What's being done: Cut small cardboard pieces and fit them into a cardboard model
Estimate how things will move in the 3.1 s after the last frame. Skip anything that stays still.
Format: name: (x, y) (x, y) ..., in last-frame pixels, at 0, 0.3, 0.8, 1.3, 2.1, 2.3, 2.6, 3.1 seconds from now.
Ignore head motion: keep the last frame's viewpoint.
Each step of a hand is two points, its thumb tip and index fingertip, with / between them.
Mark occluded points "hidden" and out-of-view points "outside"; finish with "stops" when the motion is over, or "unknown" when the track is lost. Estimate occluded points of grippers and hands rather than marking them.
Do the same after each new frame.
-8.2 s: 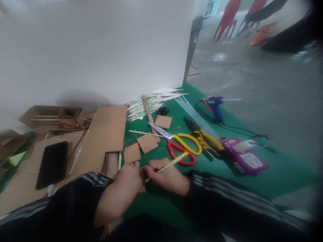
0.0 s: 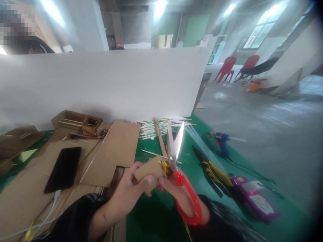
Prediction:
red and yellow scissors: (175, 168) (167, 172) (173, 166) (146, 180) (145, 184) stops
larger cardboard square: (149, 173) (144, 175) (143, 172) (119, 155) (122, 160) stops
left hand: (153, 174)/(152, 171) (145, 170)/(147, 168) (148, 174)/(151, 170) (123, 154)/(126, 149) (128, 157)/(134, 157) stops
right hand: (158, 177)/(157, 166) (157, 182)/(154, 167) (154, 172)/(156, 168) (147, 194)/(142, 180) (144, 196)/(144, 190) (144, 195)/(145, 191) (143, 195)/(145, 191) (144, 192)/(142, 179)

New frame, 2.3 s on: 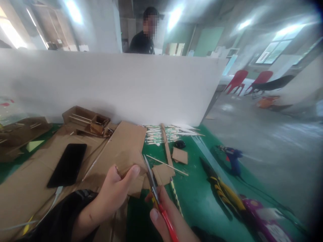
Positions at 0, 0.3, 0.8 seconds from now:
right hand: (152, 207)/(151, 202) (151, 206)/(151, 202) (152, 203)/(148, 187)

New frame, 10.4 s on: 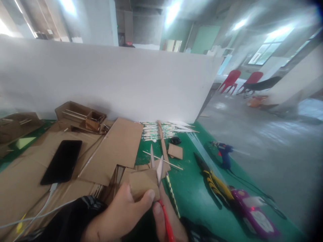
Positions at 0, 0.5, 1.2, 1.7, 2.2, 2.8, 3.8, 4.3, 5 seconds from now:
red and yellow scissors: (159, 192) (160, 191) (161, 185) (169, 169) (167, 168) (167, 168) (172, 162) (186, 156) (181, 156)
larger cardboard square: (144, 185) (145, 186) (136, 173) (134, 170) (136, 173) (154, 202) stops
thin cardboard sliver: hidden hidden hidden hidden hidden (162, 156) (138, 168) (101, 142) hidden
left hand: (153, 189)/(156, 183) (153, 190)/(157, 184) (144, 176)/(142, 166) (140, 169)/(147, 162) (132, 158)/(148, 166) (152, 187)/(153, 169) (143, 171)/(146, 170) (96, 140)/(99, 140) (98, 116)/(98, 116)
right hand: (147, 204)/(151, 170) (146, 204)/(153, 171) (153, 190)/(149, 178) (172, 175)/(176, 174) (161, 144)/(161, 141) (163, 155)/(163, 158) (180, 169)/(181, 166) (189, 163)/(194, 167) (182, 163)/(188, 169)

